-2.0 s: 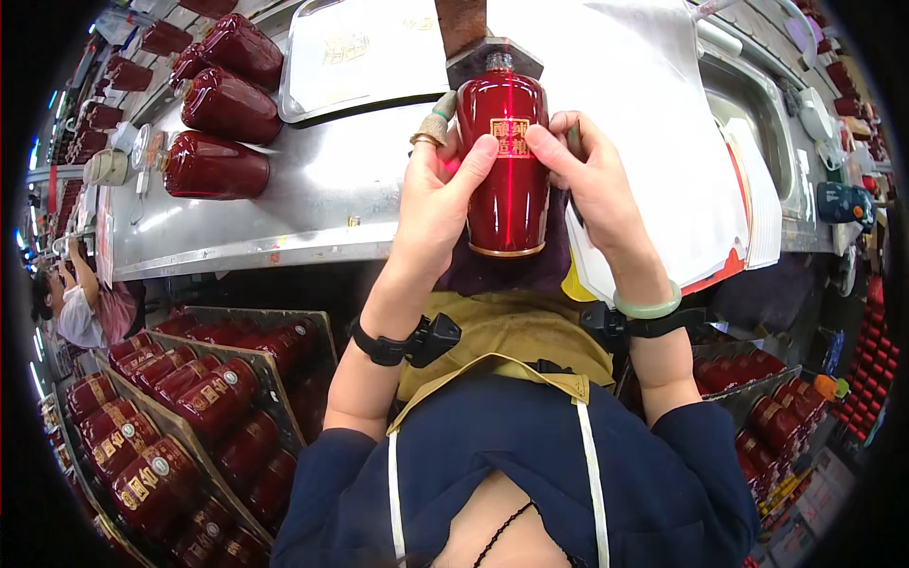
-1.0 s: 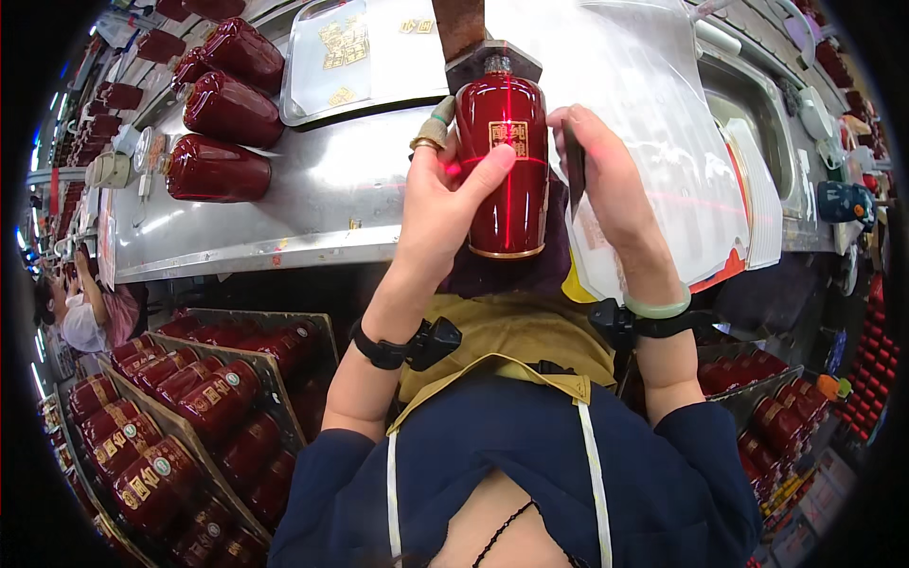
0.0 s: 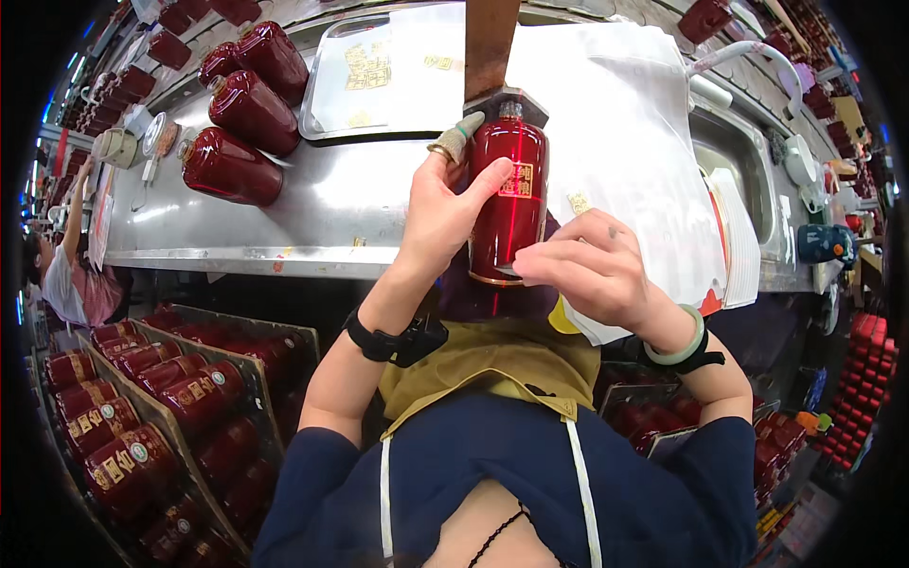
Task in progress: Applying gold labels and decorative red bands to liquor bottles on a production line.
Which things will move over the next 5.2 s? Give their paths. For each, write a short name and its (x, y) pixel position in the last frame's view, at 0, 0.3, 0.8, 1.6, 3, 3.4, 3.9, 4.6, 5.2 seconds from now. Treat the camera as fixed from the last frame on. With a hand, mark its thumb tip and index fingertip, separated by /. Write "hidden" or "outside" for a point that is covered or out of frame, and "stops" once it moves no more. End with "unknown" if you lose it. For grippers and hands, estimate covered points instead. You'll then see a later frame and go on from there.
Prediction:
red bottle with square gold label: (507, 196) (503, 208) (505, 199) (507, 201) (508, 202) (514, 203) (692, 333) (752, 455) hidden
dark green scraper card: (511, 268) (523, 216) (537, 139) (562, 160) (492, 246) (539, 219) (711, 235) (791, 409) (800, 487)
left hand: (509, 162)/(484, 120) (460, 132)/(478, 127) (432, 141)/(456, 138) (497, 148)/(483, 118) (399, 159)/(426, 151) (462, 144)/(471, 155) (616, 314)/(620, 228) (639, 269)/(658, 192) (670, 323)/(695, 235)
right hand: (538, 262)/(526, 253) (500, 190)/(498, 164) (549, 148)/(548, 125) (526, 153)/(548, 136) (521, 233)/(502, 226) (574, 236)/(568, 220) (686, 243)/(693, 221) (777, 466)/(774, 469) (814, 466)/(819, 468)

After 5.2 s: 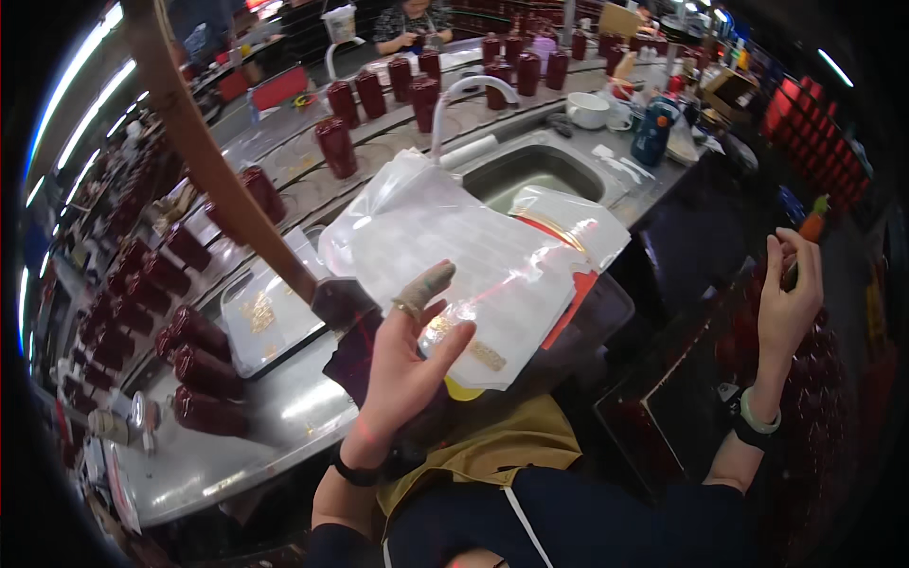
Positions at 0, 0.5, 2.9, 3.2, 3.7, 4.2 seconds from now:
dark green scraper card: (788, 270) (802, 273) hidden (415, 309) (492, 294) (465, 190)
left hand: (466, 330)/(441, 271) (407, 362)/(371, 310) (130, 497)/(105, 501) (213, 421)/(182, 453) (227, 401)/(204, 423) (230, 421)/(210, 431)
right hand: (776, 245)/(783, 238) (805, 256)/(796, 150) (637, 74)/(590, 90) (482, 391)/(440, 243) (637, 433)/(547, 251) (434, 149)/(503, 48)

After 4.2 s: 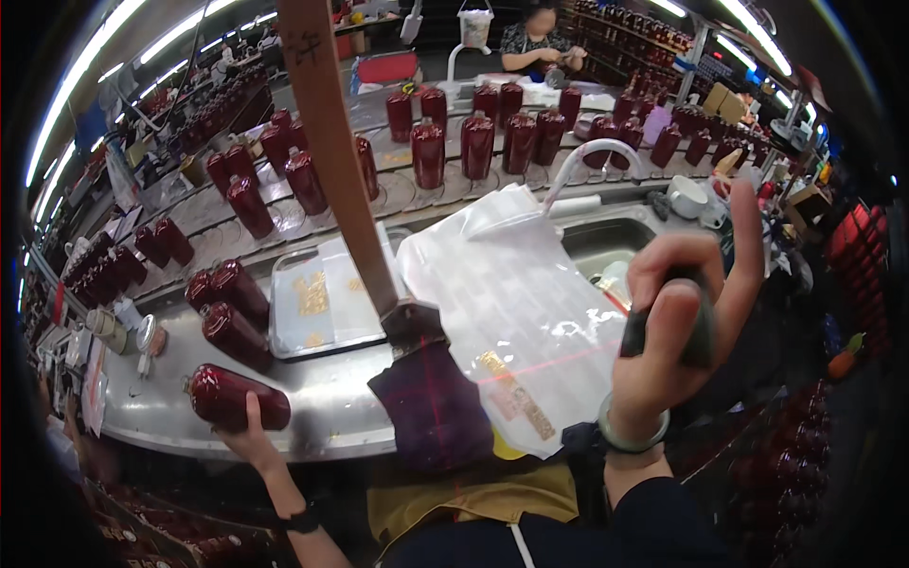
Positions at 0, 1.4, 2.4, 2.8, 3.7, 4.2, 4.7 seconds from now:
glossy red liquor bottle: (239, 399) (427, 376) stops
dark green scraper card: (668, 324) (480, 414) hidden hidden hidden (479, 346) (461, 330)
gold label with emblem and characters: (357, 284) (357, 284) (357, 284) (356, 296) (354, 322) (422, 364) (427, 361)
left hand: (247, 394)/(219, 392) (378, 368)/(382, 348) (376, 362)/(347, 330) (381, 305)/(370, 296) (350, 330)/(353, 307) (431, 382)/(405, 346) (432, 377)/(402, 344)
right hand: (680, 290)/(729, 182) (454, 435)/(464, 361) (461, 432)/(463, 366) (467, 435)/(464, 368) (449, 447)/(447, 374) (448, 351)/(445, 326) (420, 336)/(427, 321)

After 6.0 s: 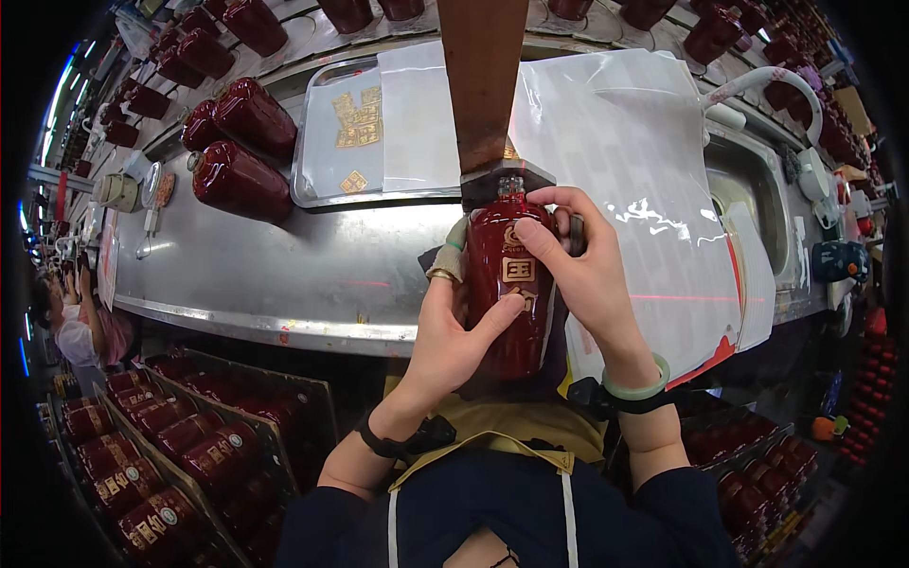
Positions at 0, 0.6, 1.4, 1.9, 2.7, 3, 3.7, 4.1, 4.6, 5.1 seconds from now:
dark green scraper card: (575, 234) (586, 270) (585, 272) (582, 272) (581, 246) (581, 244) (582, 241) (532, 216) (578, 194) (581, 262)
right hand: (516, 229)/(528, 206) (540, 254)/(550, 211) (539, 258)/(549, 212) (531, 259)/(549, 211) (526, 230)/(541, 210) (524, 229)/(541, 211) (524, 228)/(541, 208) (556, 209)/(541, 186) (573, 179)/(563, 156) (526, 267)/(548, 210)

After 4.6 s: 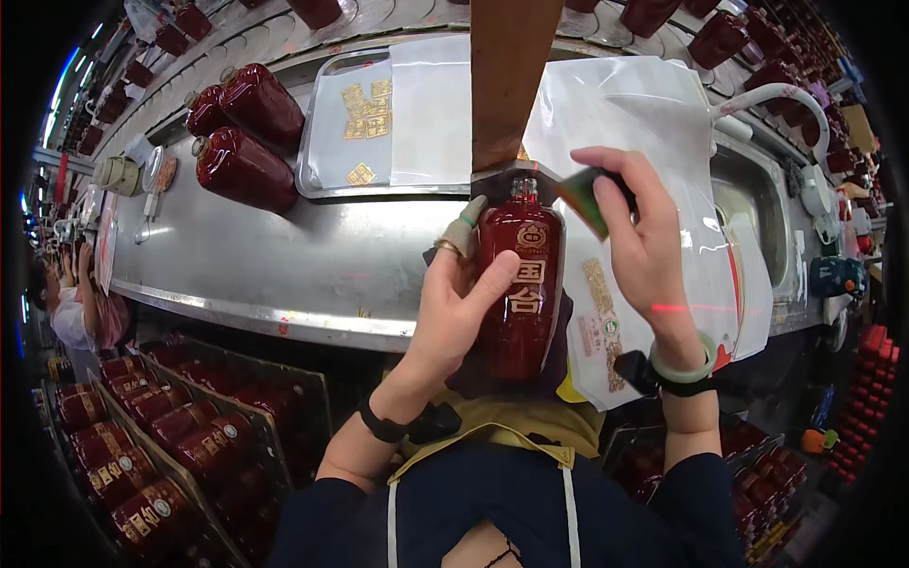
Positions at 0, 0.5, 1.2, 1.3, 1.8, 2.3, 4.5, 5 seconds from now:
dark green scraper card: (589, 199) (587, 265) (585, 286) (585, 286) (588, 283) (552, 191) (582, 237) (581, 238)
left hand: (520, 260)/(487, 206) (516, 261)/(486, 201) (514, 289)/(479, 218) (512, 286)/(478, 220) (528, 298)/(483, 218) (527, 297)/(483, 218) (517, 214)/(505, 198) (513, 219)/(504, 198)
right hand: (586, 184)/(576, 160) (533, 268)/(556, 212) (528, 304)/(558, 220) (529, 304)/(559, 221) (543, 289)/(563, 213) (573, 225)/(550, 196) (538, 222)/(550, 208) (537, 221)/(551, 211)

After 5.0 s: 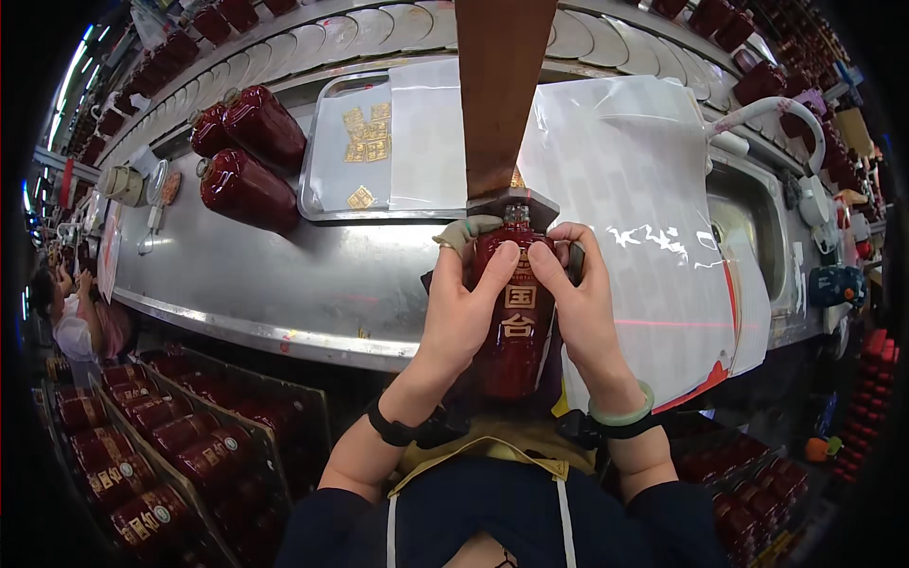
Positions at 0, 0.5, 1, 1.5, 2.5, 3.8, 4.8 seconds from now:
glossy red liquor bottle: (513, 307) (512, 313) (517, 326) (522, 321) (519, 315) stops
dark green scraper card: (574, 261) (574, 257) (650, 259) (751, 263) (509, 230) hidden (568, 286)
gold label with emblem and characters: (520, 295) (520, 295) (518, 314) (524, 305) (525, 301) stops
left hand: (507, 245)/(499, 223) (485, 239)/(495, 220) (518, 321)/(532, 244) (511, 290)/(519, 230) (366, 347)/(401, 253) (372, 306)/(413, 241) (507, 284)/(480, 233)
right hand: (531, 246)/(545, 235) (540, 239)/(542, 229) (561, 238)/(538, 237) (726, 230)/(753, 161) (516, 300)/(501, 278) (524, 352)/(509, 348) (570, 276)/(582, 254)

